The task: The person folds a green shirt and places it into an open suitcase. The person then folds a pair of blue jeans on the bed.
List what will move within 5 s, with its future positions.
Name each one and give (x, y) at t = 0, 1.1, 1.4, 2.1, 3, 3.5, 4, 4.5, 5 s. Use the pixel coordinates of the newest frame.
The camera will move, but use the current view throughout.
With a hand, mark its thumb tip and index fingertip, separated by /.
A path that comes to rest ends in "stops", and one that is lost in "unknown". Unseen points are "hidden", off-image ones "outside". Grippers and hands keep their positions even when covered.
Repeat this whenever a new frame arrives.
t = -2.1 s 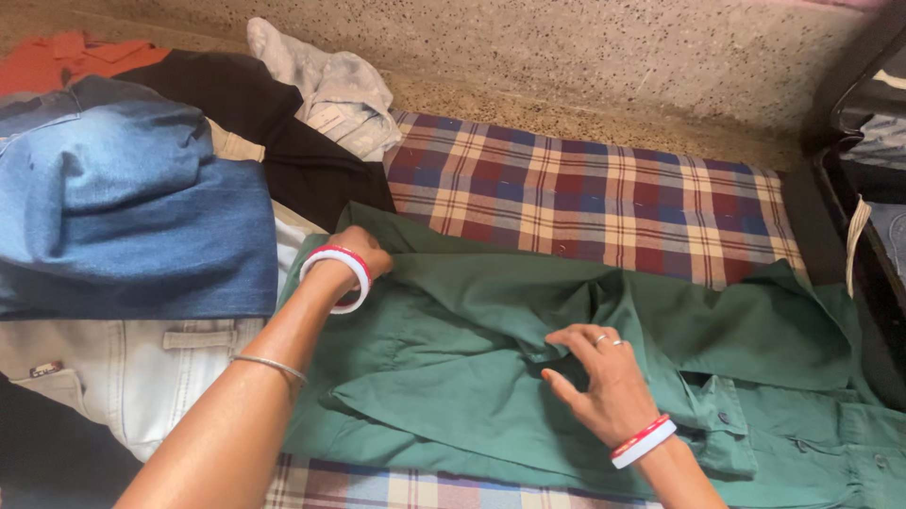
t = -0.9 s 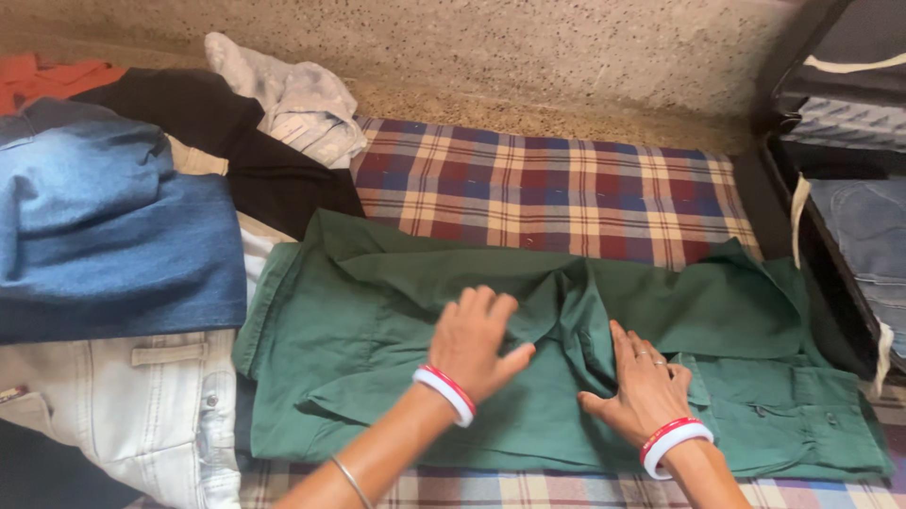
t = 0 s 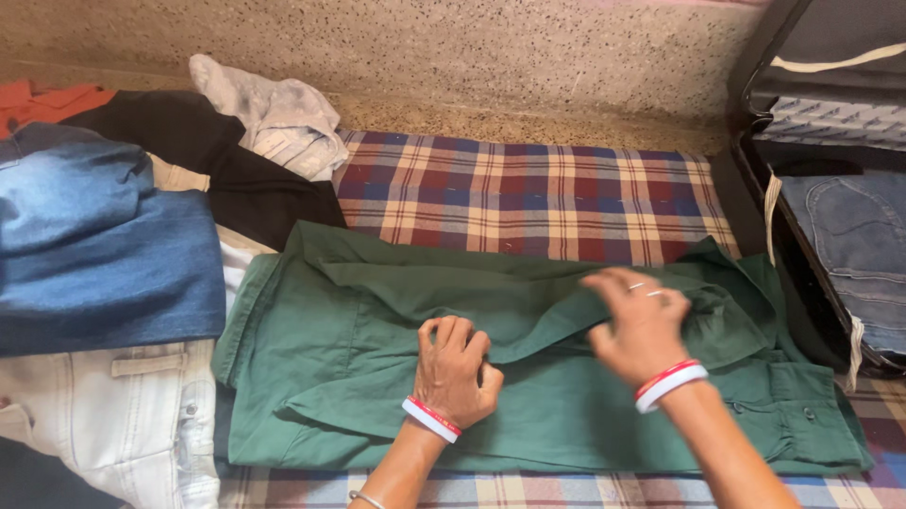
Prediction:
green shirt: (531, 361) (527, 359) (523, 353) (513, 354) (518, 355) (519, 353) (520, 353) (523, 362) (515, 358)
left hand: (490, 366)/(483, 355) (494, 390)/(483, 380) (417, 321)/(414, 310) (345, 274)/(336, 274) (317, 276)/(332, 273) (328, 254)/(326, 232) (466, 334)/(438, 272) (464, 319)/(456, 279) (354, 258)/(339, 227)
right hand: (603, 332)/(589, 284) (589, 366)/(573, 345) (462, 394)/(467, 361) (485, 375)/(472, 355) (497, 376)/(489, 371) (484, 380)/(490, 374) (535, 348)/(552, 313) (467, 325)/(477, 294) (468, 290)/(476, 273)

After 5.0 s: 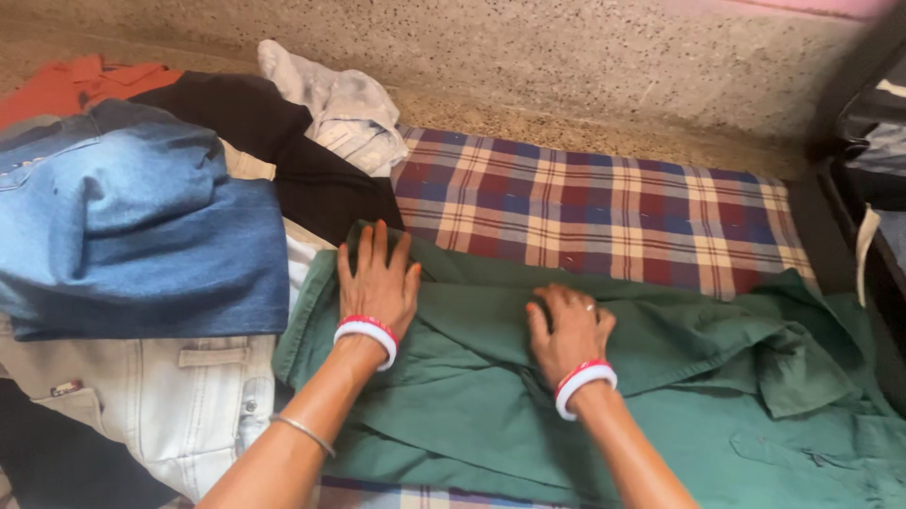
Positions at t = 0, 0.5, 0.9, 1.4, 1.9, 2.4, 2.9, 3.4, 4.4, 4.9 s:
green shirt: (580, 389) (568, 377) (564, 374) (566, 376) (566, 378) (572, 380) (584, 387) (583, 388) (574, 386) (573, 387)
left hand: (417, 266)/(402, 232) (388, 223)/(364, 207) (368, 233)/(376, 236) (342, 235)/(338, 205) (363, 252)/(340, 215) (362, 266)/(360, 243) (463, 286)/(448, 249) (554, 322)/(532, 279) (609, 352)/(586, 302) (610, 354)/(587, 306)
right hand: (531, 310)/(539, 291) (526, 271)/(534, 270) (540, 261)/(537, 270) (526, 276)/(532, 259) (513, 300)/(514, 286) (516, 301)/(515, 289) (521, 299)/(521, 286) (592, 315)/(603, 295) (642, 340)/(656, 312) (653, 356)/(664, 326)

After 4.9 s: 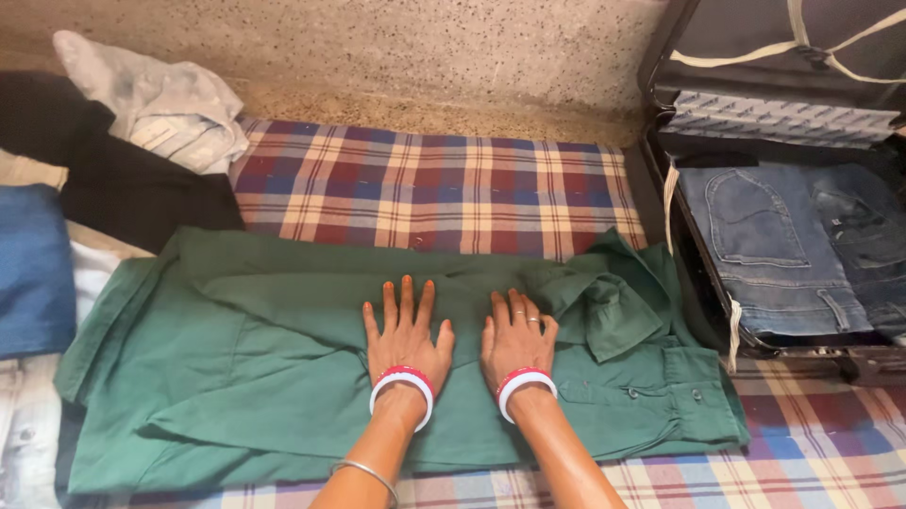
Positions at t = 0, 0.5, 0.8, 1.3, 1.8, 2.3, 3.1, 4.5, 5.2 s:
left hand: (446, 325)/(426, 282) (444, 322)/(422, 281) (442, 320)/(420, 278) (444, 325)/(422, 280) (447, 320)/(420, 281) (446, 323)/(423, 283) (464, 325)/(457, 290) stops
right hand: (491, 321)/(501, 292) (524, 326)/(532, 306) (497, 290)/(497, 265) (456, 273)/(466, 264) (420, 260)/(415, 253) (477, 290)/(487, 268) (597, 316)/(615, 283) (605, 300)/(600, 288) (631, 293)/(625, 273)

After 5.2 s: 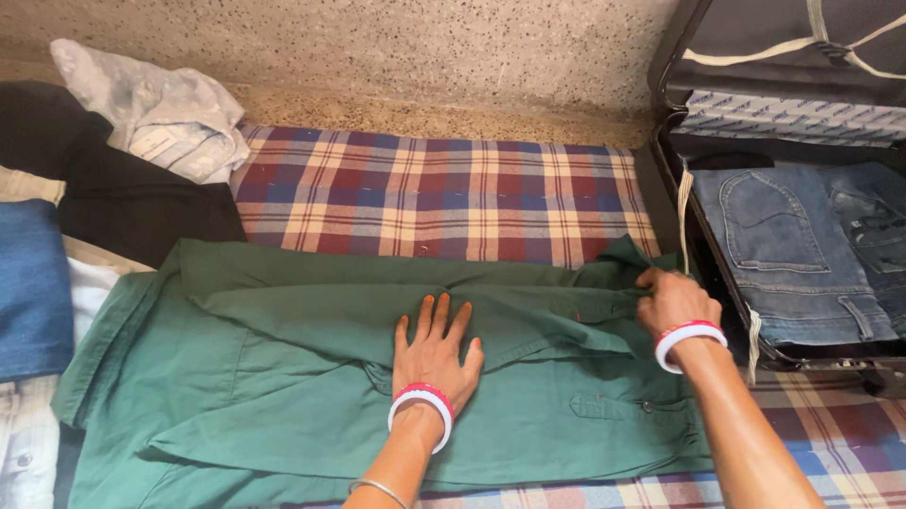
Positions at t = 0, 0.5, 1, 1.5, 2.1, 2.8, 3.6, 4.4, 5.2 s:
left hand: (476, 343)/(462, 303) (481, 350)/(463, 303) (488, 356)/(464, 302) (417, 409)/(443, 357) (398, 389)/(413, 356) (454, 339)/(437, 289) (446, 356)/(427, 295) (442, 355)/(424, 296) (300, 326)/(293, 284)
right hand: (648, 305)/(641, 283) (515, 335)/(519, 304) (534, 339)/(539, 305) (534, 341)/(540, 306) (466, 382)/(460, 337) (538, 330)/(545, 295) (569, 330)/(585, 294) (554, 343)/(570, 306) (408, 351)/(416, 313)

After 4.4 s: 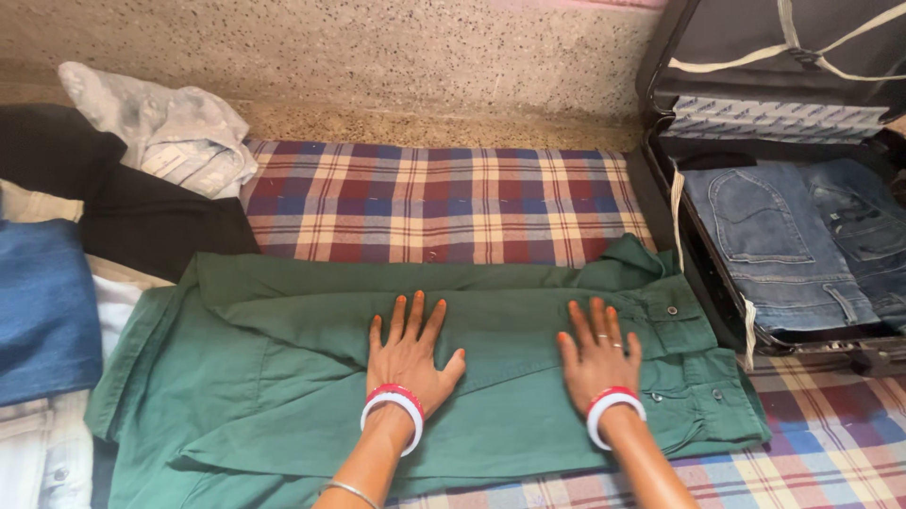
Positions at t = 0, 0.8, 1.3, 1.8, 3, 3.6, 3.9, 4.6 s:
green shirt: (432, 370) (453, 374) (455, 376) (458, 381) (451, 373) (432, 373) (430, 372) (468, 365)
left hand: (459, 354)/(438, 298) (319, 331)/(310, 291) (362, 382)/(354, 313) (333, 364)/(315, 309) (341, 364)/(339, 307) (442, 380)/(429, 329) (472, 415)/(453, 341) (485, 413)/(481, 360)
right hand: (564, 340)/(577, 303) (425, 352)/(430, 315) (423, 353)/(438, 314) (397, 400)/(408, 386) (481, 381)/(484, 338) (516, 377)/(528, 334) (583, 365)/(594, 340) (492, 313)/(498, 252)

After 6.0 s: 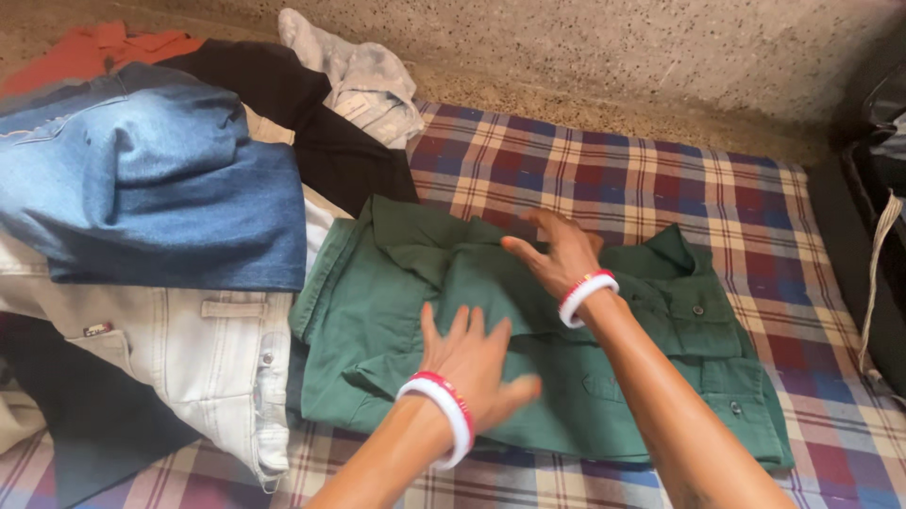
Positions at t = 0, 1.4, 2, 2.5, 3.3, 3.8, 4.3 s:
green shirt: (531, 346) (521, 334) (516, 330) (515, 335) (515, 333) (508, 328) (510, 315)
left hand: (525, 391)/(495, 329) (540, 305)/(526, 256) (531, 300)/(518, 254) (533, 300)/(530, 250) (538, 301)/(520, 254) (497, 221)/(475, 206) (462, 214)/(472, 217)
right hand: (506, 248)/(524, 217) (605, 303)/(619, 269) (675, 298)/(724, 283) (609, 316)/(618, 308) (654, 251)/(689, 235) (646, 226)/(672, 235) (719, 227)/(723, 238)

